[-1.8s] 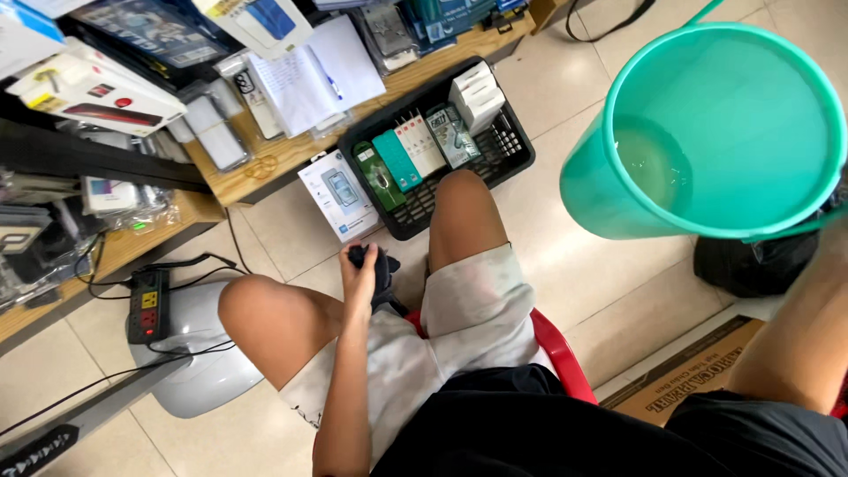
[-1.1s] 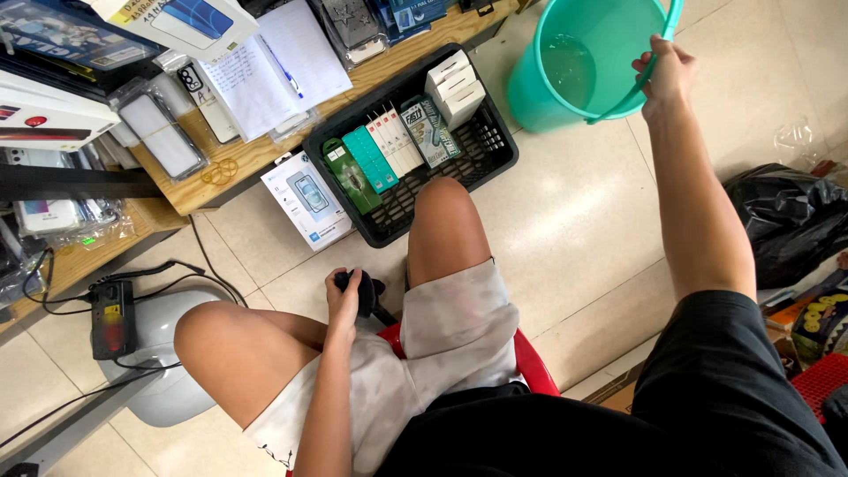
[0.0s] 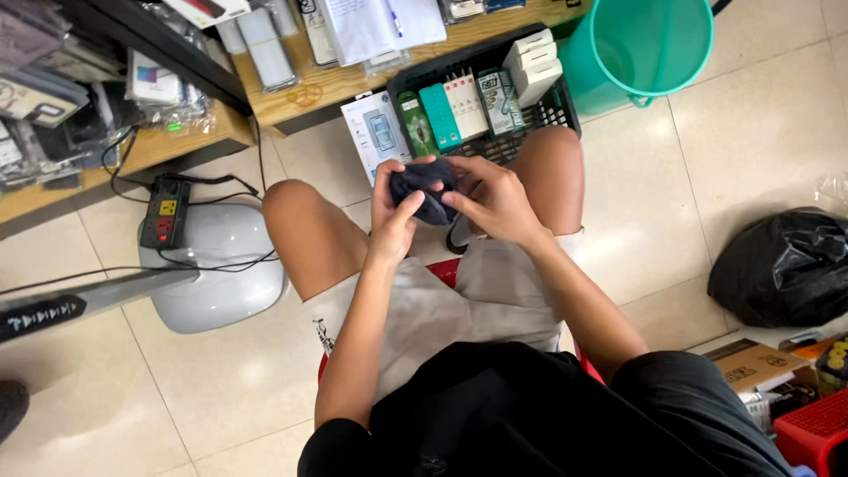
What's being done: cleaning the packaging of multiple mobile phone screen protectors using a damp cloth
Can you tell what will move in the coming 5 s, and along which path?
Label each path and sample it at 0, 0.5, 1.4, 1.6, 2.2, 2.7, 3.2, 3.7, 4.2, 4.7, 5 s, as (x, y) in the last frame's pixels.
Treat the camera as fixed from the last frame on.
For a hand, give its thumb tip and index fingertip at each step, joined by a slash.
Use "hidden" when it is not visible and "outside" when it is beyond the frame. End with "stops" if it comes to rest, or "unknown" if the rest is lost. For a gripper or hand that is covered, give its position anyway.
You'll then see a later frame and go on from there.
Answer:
dark navy cloth: (424, 189) (429, 141) (404, 137) (400, 122) (372, 129) (414, 101) (370, 126) (388, 103) (371, 89) (365, 100) (358, 95)
left hand: (423, 192)/(403, 170) (429, 171)/(413, 145) (370, 142)/(359, 156) (337, 129)/(349, 143) (318, 125)/(327, 125) (318, 167)/(320, 172) (312, 152)/(318, 152) (296, 132)/(307, 125) (269, 114)/(270, 107) (246, 111)/(258, 116) (258, 118)/(249, 103)
right hand: (446, 193)/(449, 161) (451, 118)/(442, 115) (449, 99)/(444, 123) (452, 77)/(439, 89) (409, 87)/(413, 97) (467, 140)/(440, 86) (433, 101)/(441, 112) (463, 71)/(464, 78) (466, 52)/(461, 54) (460, 64)/(463, 48) (469, 65)/(469, 55)

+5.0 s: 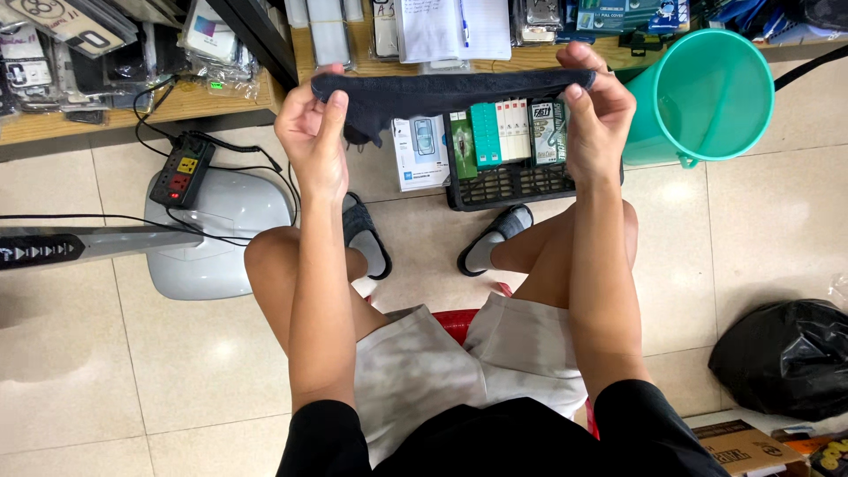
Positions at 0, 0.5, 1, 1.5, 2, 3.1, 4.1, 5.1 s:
dark navy cloth: (448, 94) (464, 98) (458, 105) (457, 111) (463, 111) (453, 134) (428, 146) (452, 125)
left hand: (339, 95)/(332, 78) (352, 96)/(342, 65) (360, 99)/(323, 65) (346, 103)/(326, 59) (354, 99)/(358, 72) (449, 127)/(444, 120) (418, 119)/(415, 111) (436, 123)/(433, 112)
right hand: (571, 89)/(571, 78) (603, 90)/(600, 80) (594, 87)/(578, 91) (571, 95)/(587, 105) (584, 96)/(597, 82) (456, 129)/(464, 121) (464, 142)/(469, 125) (494, 134)/(492, 118)

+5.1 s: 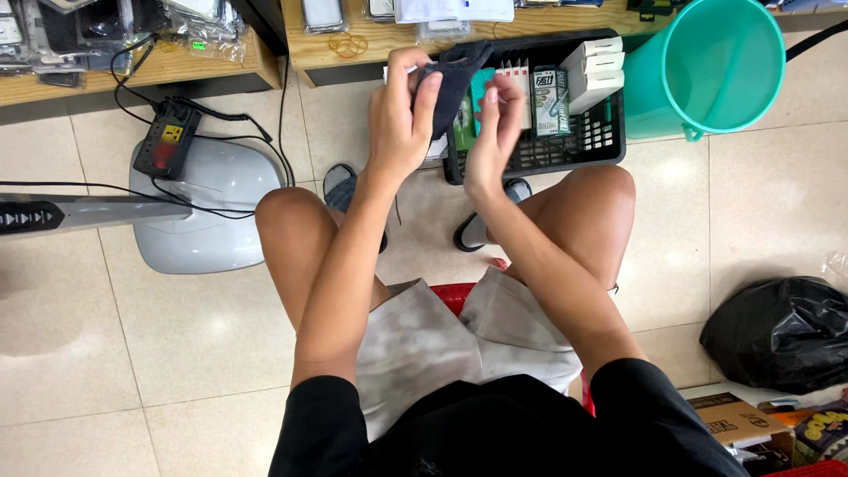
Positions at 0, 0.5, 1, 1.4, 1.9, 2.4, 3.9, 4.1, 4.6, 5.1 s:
dark navy cloth: (452, 82) (481, 68) (545, 60) (586, 59) (588, 84) (596, 89) (545, 61) (549, 53) (558, 54) (498, 73)
white and blue screen protector box: (421, 117) (421, 117) (421, 117) (421, 117) (421, 117) (421, 117) (421, 117) (421, 117) (421, 91) (444, 49)
left hand: (435, 79)/(431, 68) (555, 157)/(549, 98) (497, 137)/(506, 136) (454, 122)/(463, 132) (460, 144)/(428, 178) (441, 192)/(419, 201) (384, 130)/(377, 128) (401, 141)/(383, 149) (420, 134)/(400, 137) (421, 86)/(395, 67)
right hand: (496, 95)/(494, 78) (584, 123)/(511, 81) (615, 43)/(573, 11) (648, 52)/(621, 21) (649, 69)/(618, 74) (656, 71)/(627, 79) (586, 56)/(550, 22) (588, 60)/(555, 31) (598, 48)/(573, 30) (515, 83)/(508, 72)

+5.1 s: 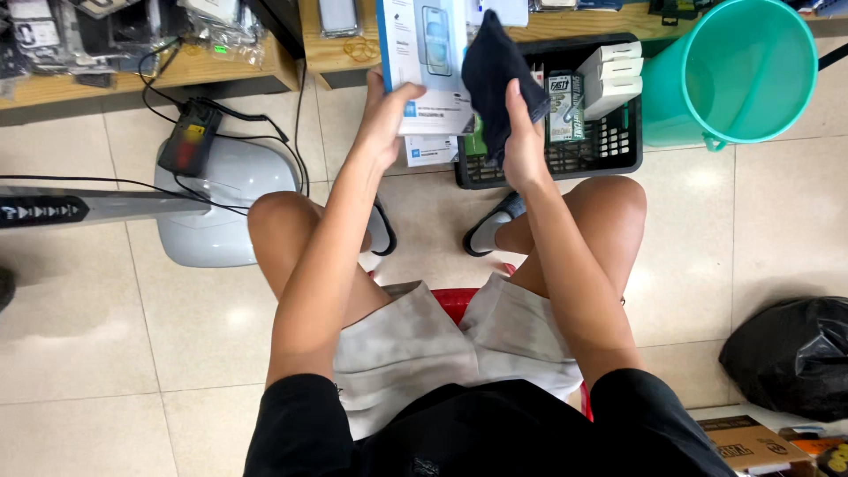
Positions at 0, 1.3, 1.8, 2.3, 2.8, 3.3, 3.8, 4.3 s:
dark navy cloth: (498, 77) (512, 41) (563, 57) (458, 119) (526, 56) (557, 59) (488, 136) (416, 153)
white and blue screen protector box: (428, 56) (472, 130) (432, 76) (372, 53) (444, 104) (453, 123) (383, 46) (355, 79)
left hand: (421, 89)/(397, 70) (502, 194)/(509, 151) (438, 131)/(433, 76) (389, 54)/(367, 43) (465, 113)/(458, 91) (458, 128)/(461, 104) (389, 62)/(351, 51) (330, 62)/(381, 39)
right hand: (513, 87)/(510, 75) (515, 60)/outside (637, 43)/(579, 15) (446, 154)/(442, 87) (527, 85)/(532, 16) (588, 50)/(527, 36) (446, 131)/(462, 88) (395, 202)/(384, 139)

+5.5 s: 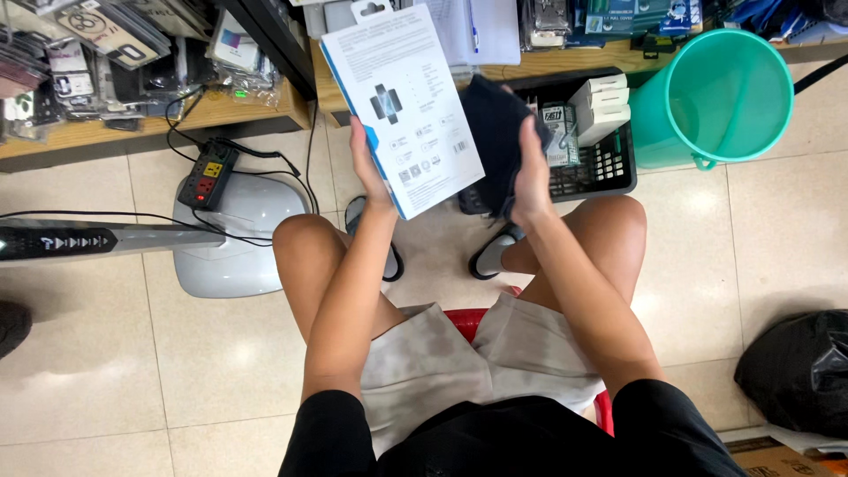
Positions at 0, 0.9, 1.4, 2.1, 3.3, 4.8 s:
dark navy cloth: (498, 135) (521, 117) (534, 106) (512, 125) (500, 124) (519, 120)
white and blue screen protector box: (403, 111) (464, 172) (457, 161) (455, 168) (452, 159) (389, 106)
left hand: (347, 113)/(388, 85) (461, 155)/(446, 129) (457, 158)/(433, 131) (460, 156)/(435, 132) (452, 165)/(449, 138) (331, 99)/(336, 86)
right hand: (518, 110)/(495, 106) (498, 128)/(528, 84) (534, 97)/(519, 77) (498, 114)/(497, 99) (485, 115)/(474, 100) (575, 106)/(543, 85)

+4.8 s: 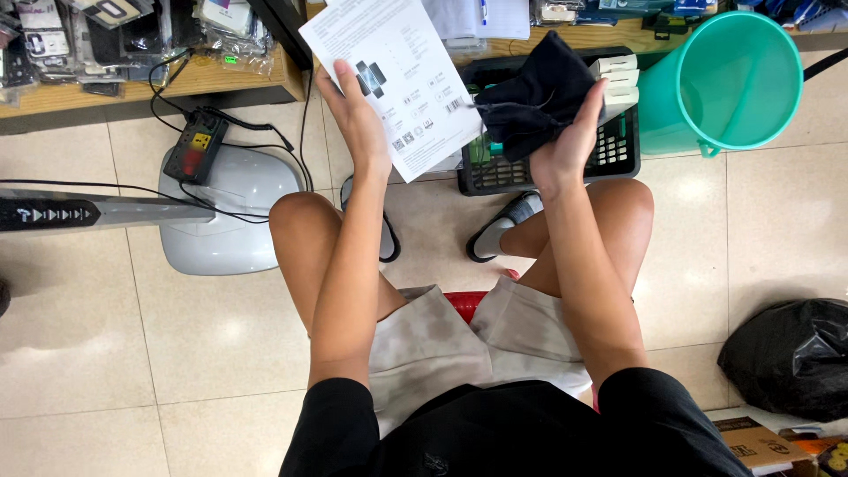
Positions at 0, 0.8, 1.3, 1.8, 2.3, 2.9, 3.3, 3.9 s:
dark navy cloth: (537, 99) (446, 160) (476, 98) (541, 102) (535, 106) (509, 146) (452, 178) (383, 191)
white and blue screen protector box: (392, 80) (413, 95) (465, 138) (442, 128) (458, 147) (434, 115) (422, 105) (345, 141)
left hand: (339, 68)/(344, 54) (390, 77)/(408, 62) (448, 136)/(467, 115) (421, 131)/(444, 116) (450, 125)/(464, 126) (377, 80)/(370, 67) (363, 73)/(310, 55) (448, 100)/(426, 72)
right hand: (599, 86)/(564, 62) (416, 192)/(431, 136) (462, 133)/(462, 74) (585, 76)/(565, 79) (561, 82)/(557, 43) (504, 112)/(488, 115) (427, 152)/(437, 168) (363, 165)/(377, 177)

